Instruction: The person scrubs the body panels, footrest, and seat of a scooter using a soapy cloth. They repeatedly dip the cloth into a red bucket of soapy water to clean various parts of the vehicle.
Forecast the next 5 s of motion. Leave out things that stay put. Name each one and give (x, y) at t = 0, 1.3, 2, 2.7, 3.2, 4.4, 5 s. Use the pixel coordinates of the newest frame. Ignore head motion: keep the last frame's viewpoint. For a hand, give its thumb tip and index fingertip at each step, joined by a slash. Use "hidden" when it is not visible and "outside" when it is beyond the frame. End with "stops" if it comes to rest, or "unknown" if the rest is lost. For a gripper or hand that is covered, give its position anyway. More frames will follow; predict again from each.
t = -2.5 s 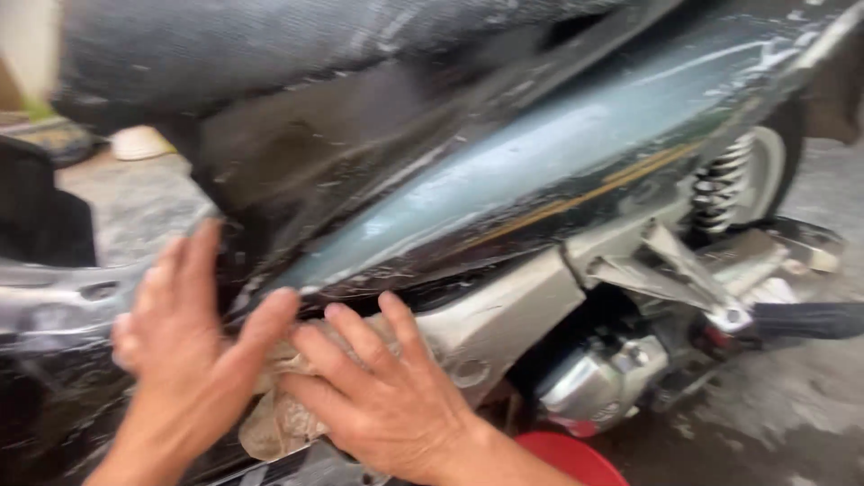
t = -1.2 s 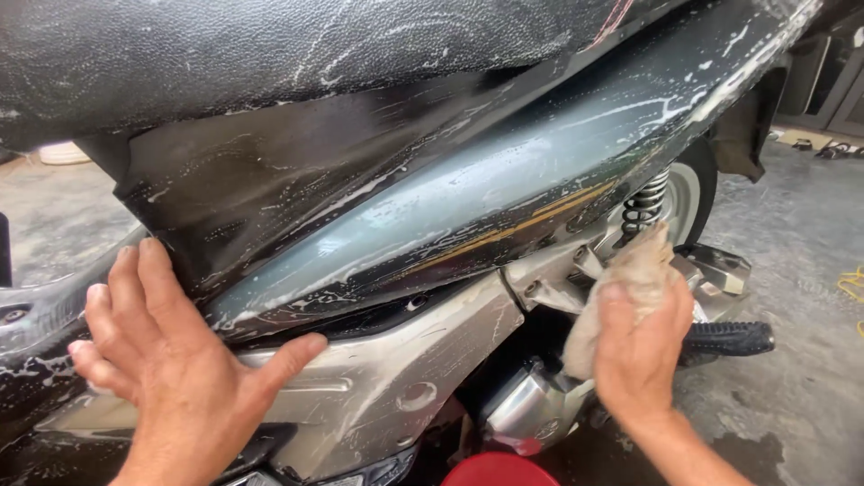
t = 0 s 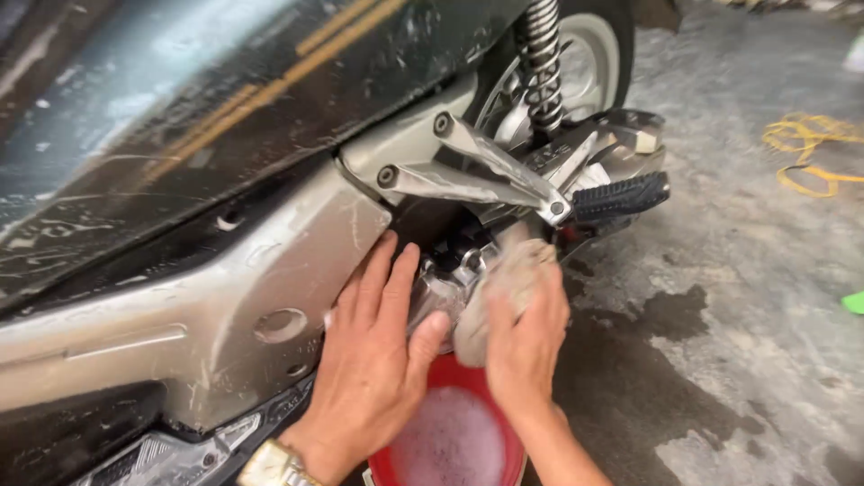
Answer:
beige soapy cloth: (502, 293) (480, 254) (498, 280) (513, 276) (503, 312) (473, 345) (505, 262)
left hand: (437, 313)/(410, 247) (439, 343)/(415, 275) (415, 344)/(404, 279) (427, 346)/(405, 271) (435, 341)/(406, 269) (442, 341)/(410, 270) (441, 336)/(408, 266)
right hand: (485, 295)/(518, 257) (468, 261)/(490, 228) (495, 264)/(532, 234) (509, 257)/(521, 239) (522, 288)/(542, 280) (510, 319)/(465, 302) (504, 249)/(541, 240)

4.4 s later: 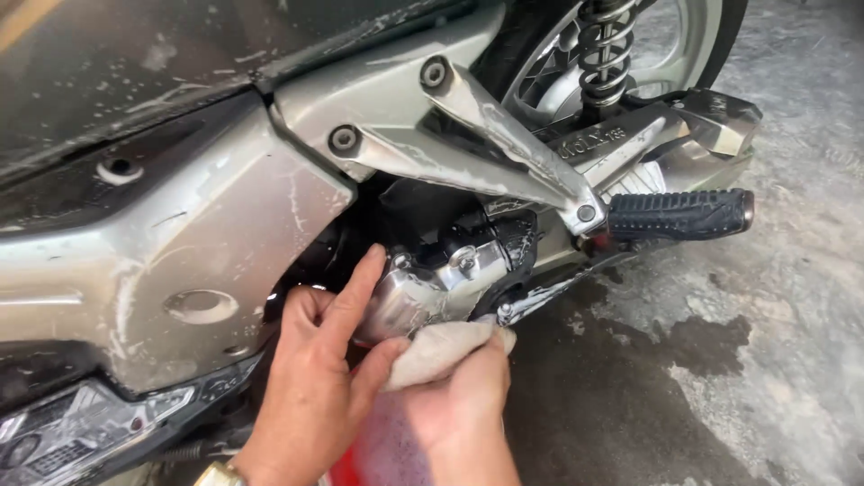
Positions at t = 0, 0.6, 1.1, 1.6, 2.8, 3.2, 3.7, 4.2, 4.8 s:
beige soapy cloth: (443, 351) (490, 267) (457, 283) (417, 102) (102, 174) (75, 148) (355, 141) (445, 143) (441, 151)
left hand: (398, 347)/(371, 256) (400, 339)/(374, 248) (393, 344)/(352, 255) (390, 341)/(350, 251) (27, 319)/(8, 274) (58, 292)/(20, 231) (161, 288)/(70, 212) (227, 289)/(116, 204) (233, 291)/(128, 212)
right hand: (492, 331)/(446, 297) (488, 252)/(546, 246) (457, 253)/(497, 211) (419, 87)/(406, 99) (49, 218)/(107, 178) (20, 201)/(125, 103) (359, 111)/(423, 68) (448, 130)/(483, 94) (446, 138)/(501, 89)

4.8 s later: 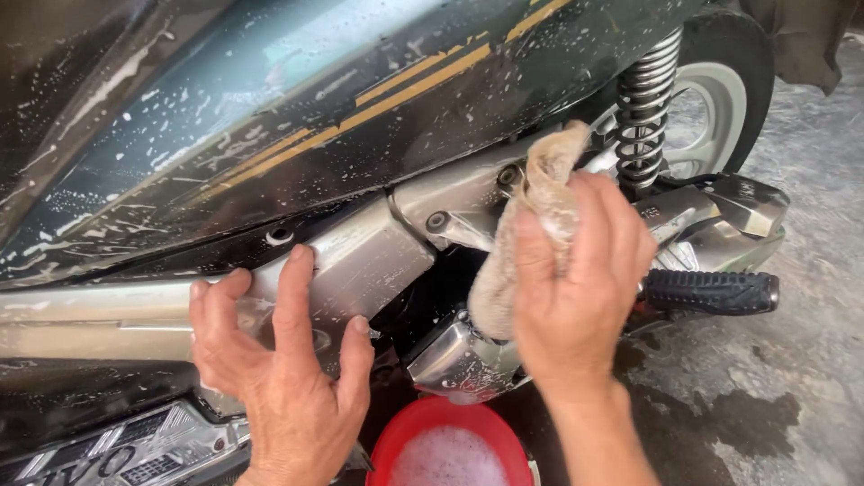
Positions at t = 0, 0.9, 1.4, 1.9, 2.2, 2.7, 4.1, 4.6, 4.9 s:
beige soapy cloth: (531, 227) (527, 224) (477, 195) (332, 248) (249, 301) (105, 296) outside outside (198, 245)
left hand: (359, 322)/(305, 260) (357, 320)/(309, 261) (333, 318)/(296, 256) (364, 316)/(302, 271) (288, 322)/(203, 269) (176, 280)/(118, 266) outside outside (252, 270)/(118, 229)
right hand: (539, 219)/(576, 184) (548, 174)/(556, 161) (473, 148)/(537, 130) (378, 270)/(290, 228) (336, 297)/(330, 242) (476, 185)/(565, 122) (490, 186)/(559, 126) (492, 183)/(560, 124) (497, 190)/(564, 127)

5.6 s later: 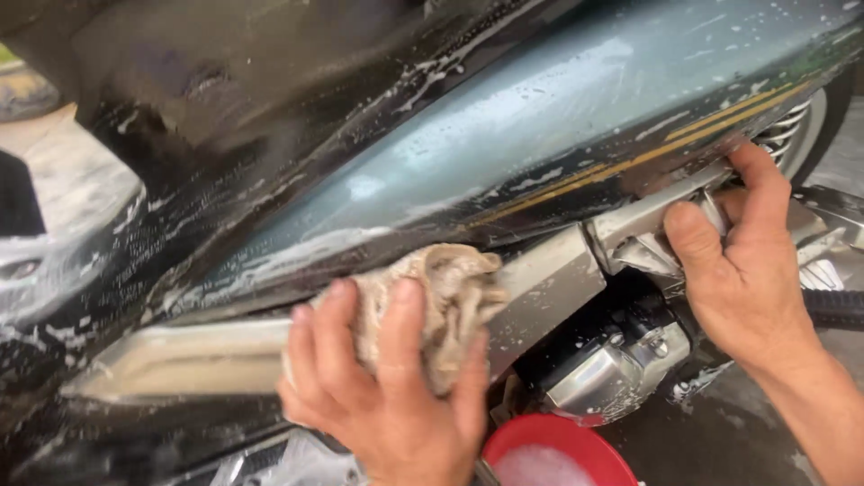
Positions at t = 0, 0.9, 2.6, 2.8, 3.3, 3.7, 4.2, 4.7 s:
beige soapy cloth: (419, 317) (710, 22) hidden hidden hidden hidden hidden hidden
left hand: (481, 331)/(409, 292) (670, 55)/outside unknown
right hand: (681, 210)/(733, 144) (673, 192)/(725, 136) outside unknown

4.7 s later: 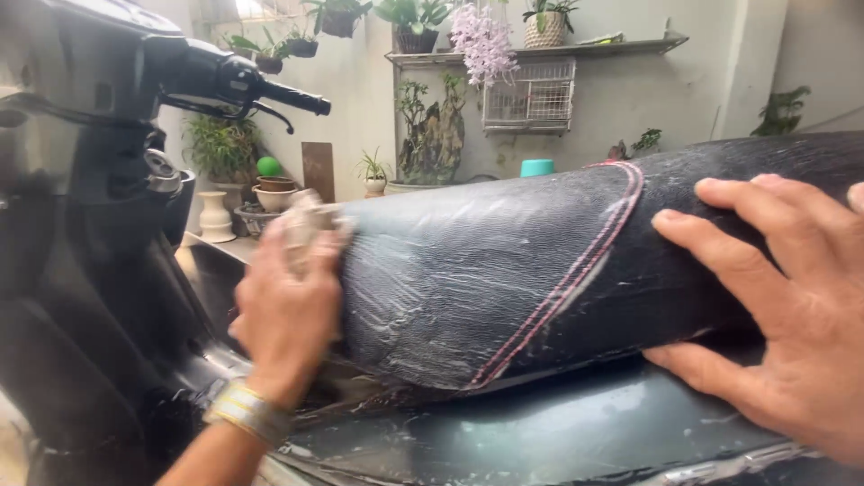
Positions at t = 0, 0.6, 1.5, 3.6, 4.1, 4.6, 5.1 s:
beige soapy cloth: (311, 232) (684, 213) outside outside (748, 420) outside (846, 406)
left hand: (341, 236)/(313, 212) (792, 268)/(738, 163) (599, 392)/(561, 204) unknown
right hand: (655, 345)/(673, 223) (685, 411)/(813, 178) (776, 235)/(841, 166) outside (670, 479)/(732, 381) (809, 467)/outside (729, 475)/(852, 388)

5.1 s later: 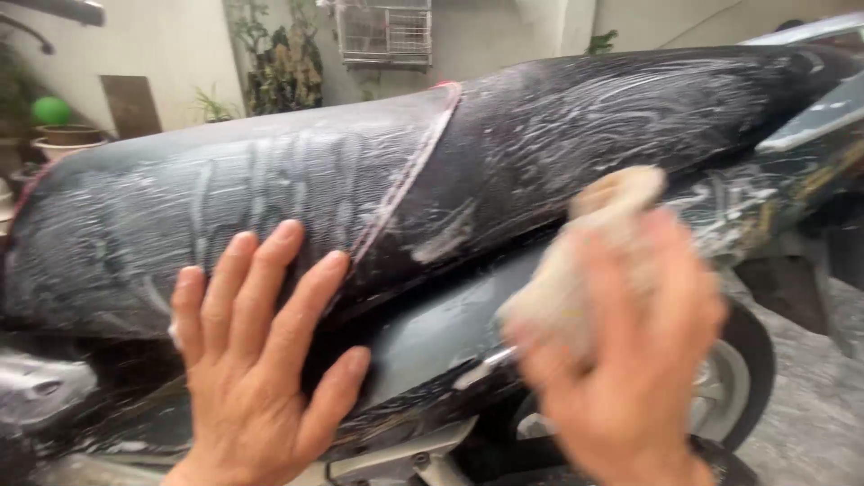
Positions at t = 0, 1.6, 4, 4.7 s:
beige soapy cloth: (581, 263) (138, 397) outside (481, 126)
left hand: (357, 351)/(333, 258) (146, 400)/(86, 349) outside (497, 226)/outside
right hand: (510, 336)/(585, 249) (458, 403)/(471, 270) unknown

